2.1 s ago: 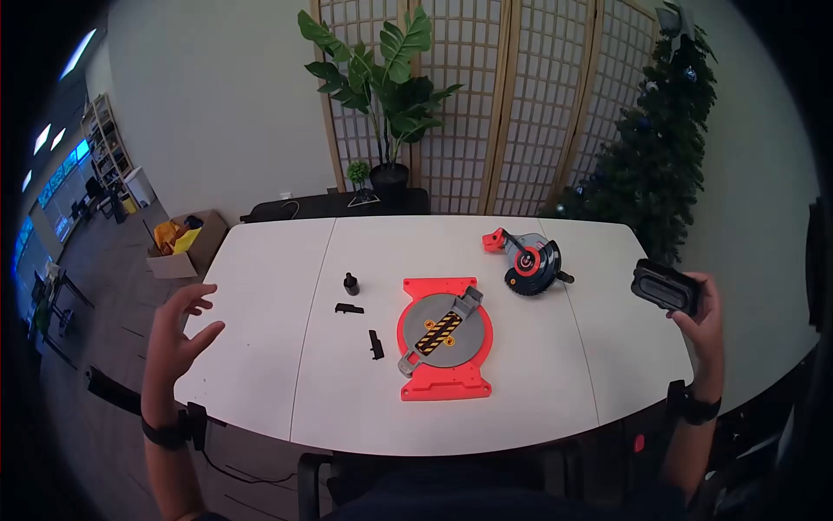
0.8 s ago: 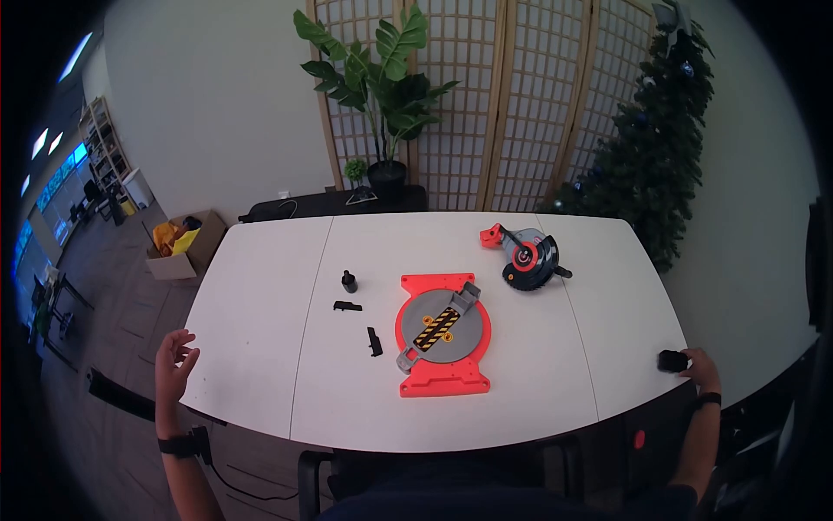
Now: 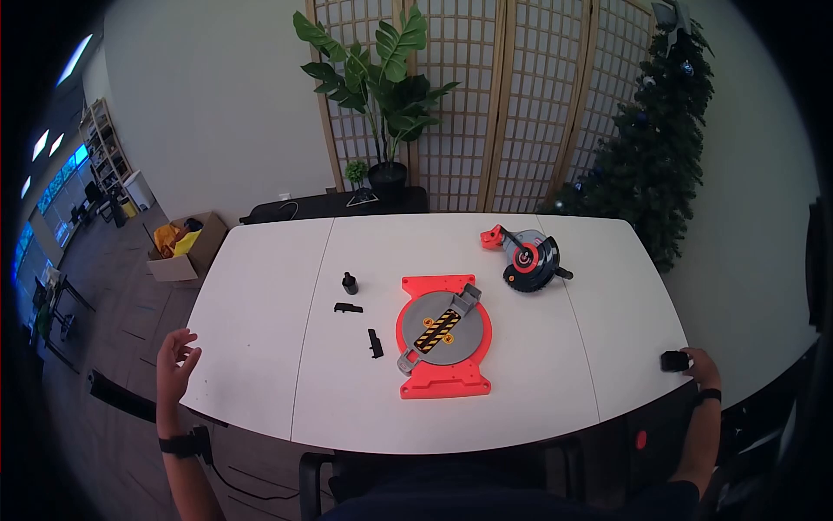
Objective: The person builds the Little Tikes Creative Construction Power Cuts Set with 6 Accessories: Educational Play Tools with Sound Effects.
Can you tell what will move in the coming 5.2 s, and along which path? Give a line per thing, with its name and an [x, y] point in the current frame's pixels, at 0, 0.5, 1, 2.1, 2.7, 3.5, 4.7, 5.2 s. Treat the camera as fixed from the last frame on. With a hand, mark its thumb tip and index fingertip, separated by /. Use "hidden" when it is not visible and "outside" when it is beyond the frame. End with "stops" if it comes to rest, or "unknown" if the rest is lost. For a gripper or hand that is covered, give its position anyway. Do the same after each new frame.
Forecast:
orange toy saw base with gray turntable: [442, 331] [442, 331] [442, 331] [442, 331] [444, 319] [453, 313] stops
left hand: [196, 348]/[188, 330] [199, 346]/[190, 326] [228, 330]/[219, 303] [382, 315]/[381, 285] [395, 317]/[396, 283] [413, 329]/[397, 292] [412, 344]/[407, 284] [411, 342]/[402, 285]
right hand: [684, 375]/[685, 346] [689, 367]/[687, 339] [659, 314]/[660, 293] [464, 394]/[433, 347] [490, 347]/[449, 341] [483, 348]/[468, 307] [534, 278]/[541, 232] [527, 276]/[541, 231]

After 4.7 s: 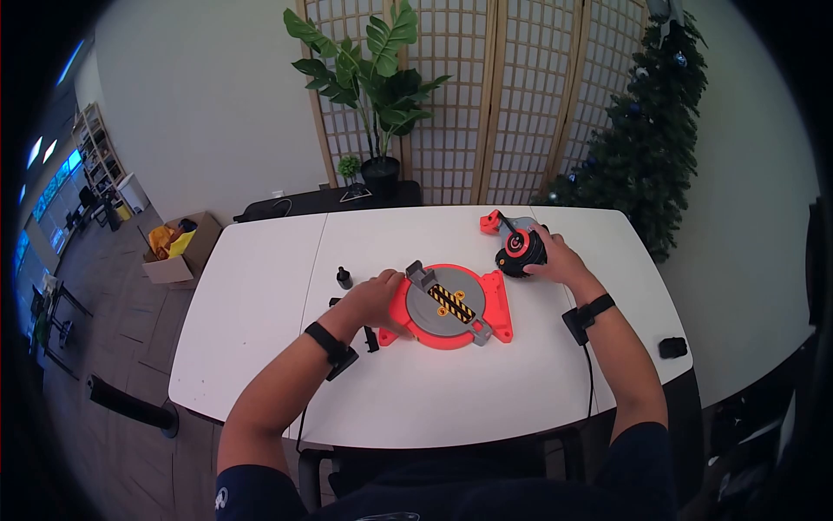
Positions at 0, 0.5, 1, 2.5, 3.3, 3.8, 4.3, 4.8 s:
left hand: [408, 337]/[401, 277] [407, 335]/[396, 277] [406, 334]/[397, 278] [428, 278]/[421, 261] [429, 276]/[423, 257] [438, 274]/[435, 255] [437, 273]/[436, 249] [435, 276]/[429, 254]
right hand: [530, 268]/[536, 222] [522, 266]/[535, 221] [514, 245]/[533, 216] [502, 329]/[477, 274] stops

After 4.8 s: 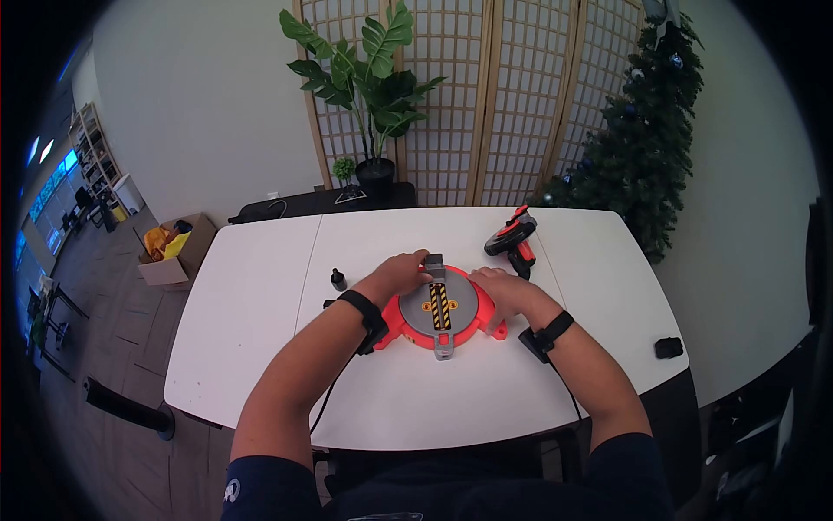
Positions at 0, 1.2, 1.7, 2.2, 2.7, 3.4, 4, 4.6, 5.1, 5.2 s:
black plastic saw fence piece: [366, 341] [366, 341] [366, 341] [366, 341] [366, 341] [366, 341] [363, 345] [360, 334] [424, 300] [432, 297]
left hand: [429, 277]/[424, 255] [403, 335]/[408, 274] [407, 332]/[408, 274] unknown
right hand: [494, 329]/[471, 276] [478, 327]/[471, 275] [472, 325]/[469, 274] [470, 325]/[470, 277] [469, 325]/[471, 274] [482, 331]/[478, 283] [482, 331]/[477, 292] [480, 330]/[476, 295] [437, 304]/[434, 287] [432, 299]/[430, 283]

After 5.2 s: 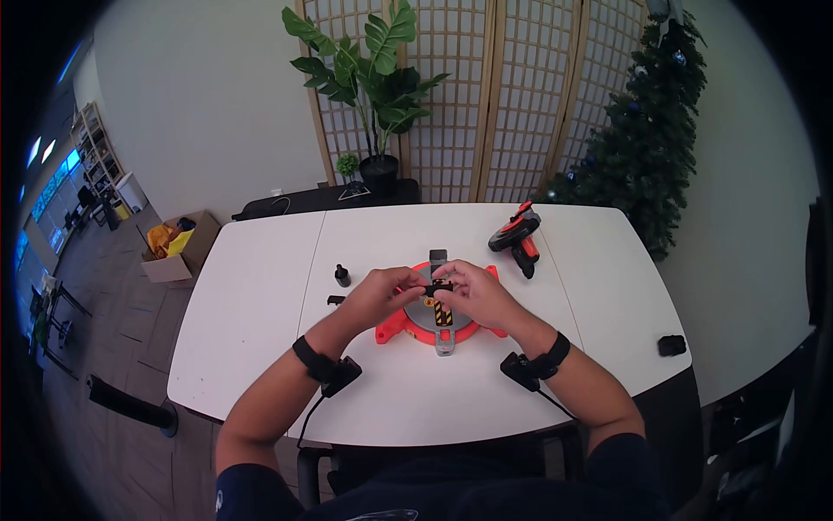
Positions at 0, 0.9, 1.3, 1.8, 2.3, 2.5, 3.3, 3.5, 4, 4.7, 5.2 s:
black plastic saw fence piece: [437, 288] [471, 269] [473, 281] [476, 265] [473, 264] [469, 269] [466, 280] stops
left hand: [422, 291]/[423, 282] [420, 312]/[411, 271] [410, 334]/[399, 271] [406, 334]/[402, 269] [392, 328]/[401, 263] [397, 329]/[400, 264] unknown
right hand: [437, 291]/[435, 275] [476, 268]/[479, 266] [479, 280]/[486, 278] [479, 262]/[483, 263] [481, 266]/[482, 266] [480, 269]/[478, 264] [477, 276]/[479, 271] stops

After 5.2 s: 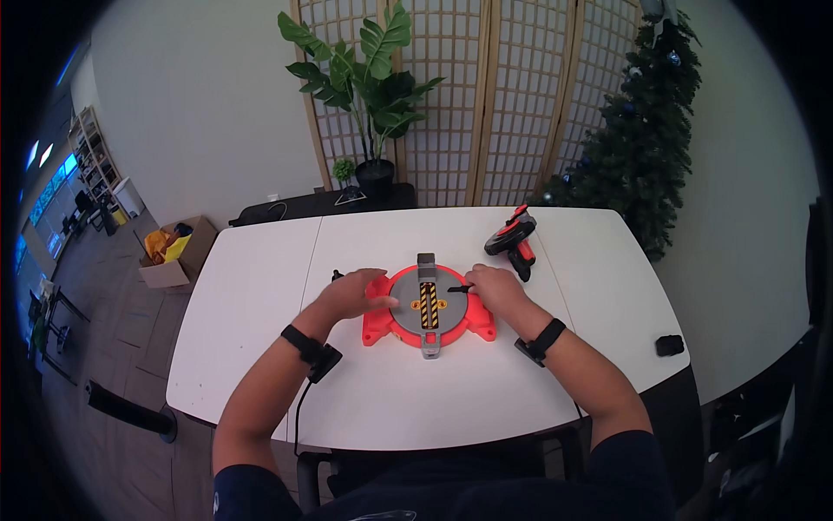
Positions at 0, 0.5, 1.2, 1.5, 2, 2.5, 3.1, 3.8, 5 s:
black plastic saw fence piece: [337, 306] [341, 306] [351, 289] [378, 281] [393, 289] stops
left hand: [392, 309]/[381, 272] [335, 311]/[333, 300] [348, 295]/[340, 292] [370, 278]/[371, 276] [383, 285]/[386, 280] [384, 289]/[385, 282] [384, 291]/[386, 285] [383, 291]/[384, 285] [396, 338]/[398, 276]
right hand: [475, 284]/[473, 284] [475, 285]/[472, 283] [474, 294]/[470, 283] [476, 293]/[472, 284] [476, 295]/[471, 281] [475, 294]/[470, 283] [478, 292]/[472, 285] [480, 292]/[468, 278] [499, 270]/[507, 249]

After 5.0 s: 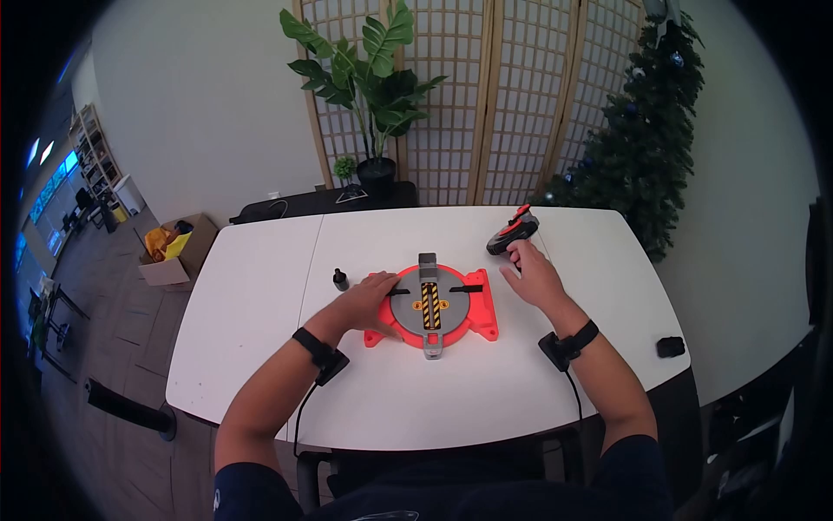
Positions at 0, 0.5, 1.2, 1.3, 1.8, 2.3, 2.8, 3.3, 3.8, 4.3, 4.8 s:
black and orange toy saw head: [514, 236] [514, 235] [514, 236] [516, 233] [505, 235] [475, 265] [463, 263] [460, 260] [451, 255] [446, 239] [445, 235]
right hand: [501, 270]/[509, 249] [508, 258]/[516, 256] [508, 246]/[514, 238] [515, 239]/[520, 239] [546, 224]/[544, 257] [531, 252]/[534, 267] [502, 289]/[507, 271] [484, 285]/[504, 265] [466, 240]/[495, 254] [461, 220]/[482, 226] [460, 211]/[476, 211]

